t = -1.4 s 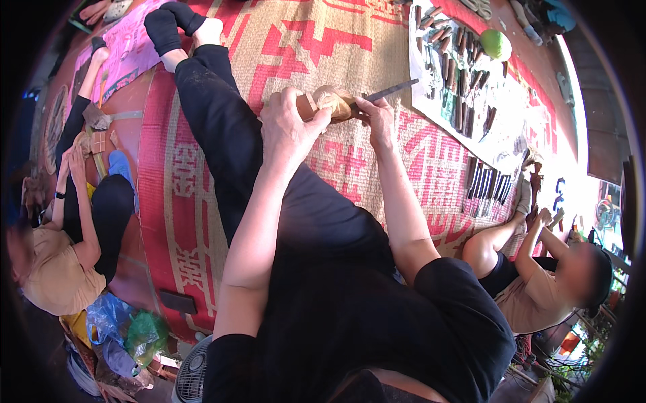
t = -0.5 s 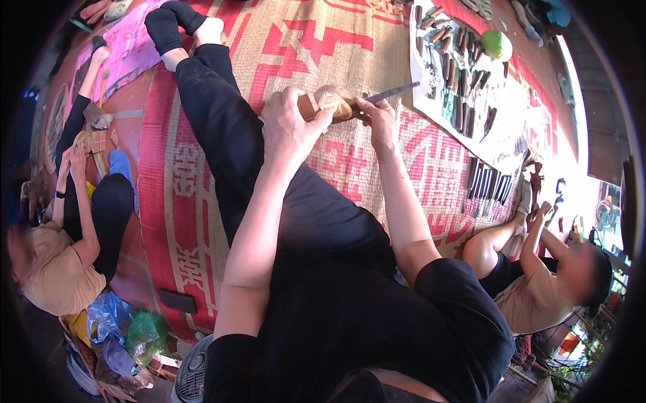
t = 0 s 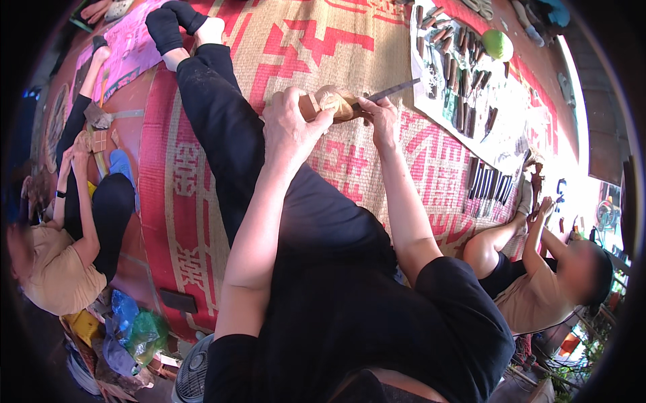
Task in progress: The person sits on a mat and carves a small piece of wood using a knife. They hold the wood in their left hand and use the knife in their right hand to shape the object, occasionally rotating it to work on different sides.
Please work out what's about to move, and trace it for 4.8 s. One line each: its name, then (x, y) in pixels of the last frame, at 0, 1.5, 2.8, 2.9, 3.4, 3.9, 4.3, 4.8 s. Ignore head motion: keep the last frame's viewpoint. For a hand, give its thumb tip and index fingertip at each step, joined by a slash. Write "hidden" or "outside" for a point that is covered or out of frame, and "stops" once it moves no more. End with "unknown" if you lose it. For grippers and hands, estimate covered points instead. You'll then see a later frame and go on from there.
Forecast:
flat steel carving knife: (388, 92) (392, 102) (401, 99) (396, 98) (390, 96) (393, 97) (388, 92) (398, 87)
right hand: (365, 97)/(366, 100) (366, 110)/(367, 107) (381, 98)/(383, 99) (374, 100)/(378, 101) (371, 99)/(374, 98) (373, 99)/(376, 98) (369, 95)/(371, 95) (373, 92)/(375, 90)

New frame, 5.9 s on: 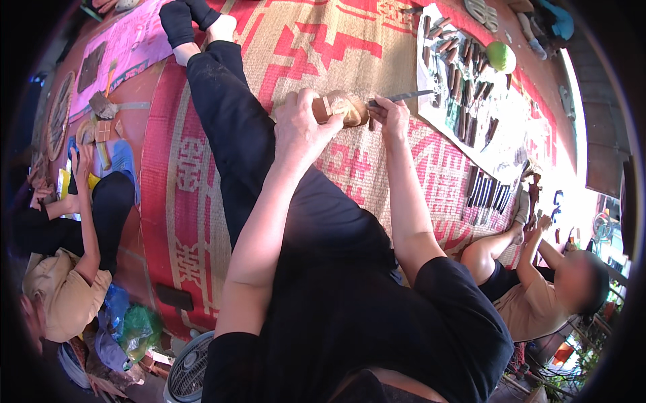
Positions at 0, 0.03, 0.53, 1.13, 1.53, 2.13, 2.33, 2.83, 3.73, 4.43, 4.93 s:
flat steel carving knife: (400, 98) (401, 97) (398, 98) (386, 94) (386, 91) (384, 87) (395, 91) (397, 88) (383, 85) (382, 82) (376, 81)
right hand: (377, 98)/(379, 98) (379, 97)/(380, 97) (377, 97)/(379, 96) (367, 98)/(370, 99) (367, 97)/(368, 95) (364, 94)/(366, 93) (373, 92)/(374, 92) (375, 91)/(378, 91) (364, 88)/(366, 88) (360, 91)/(360, 90) (352, 90)/(355, 89)

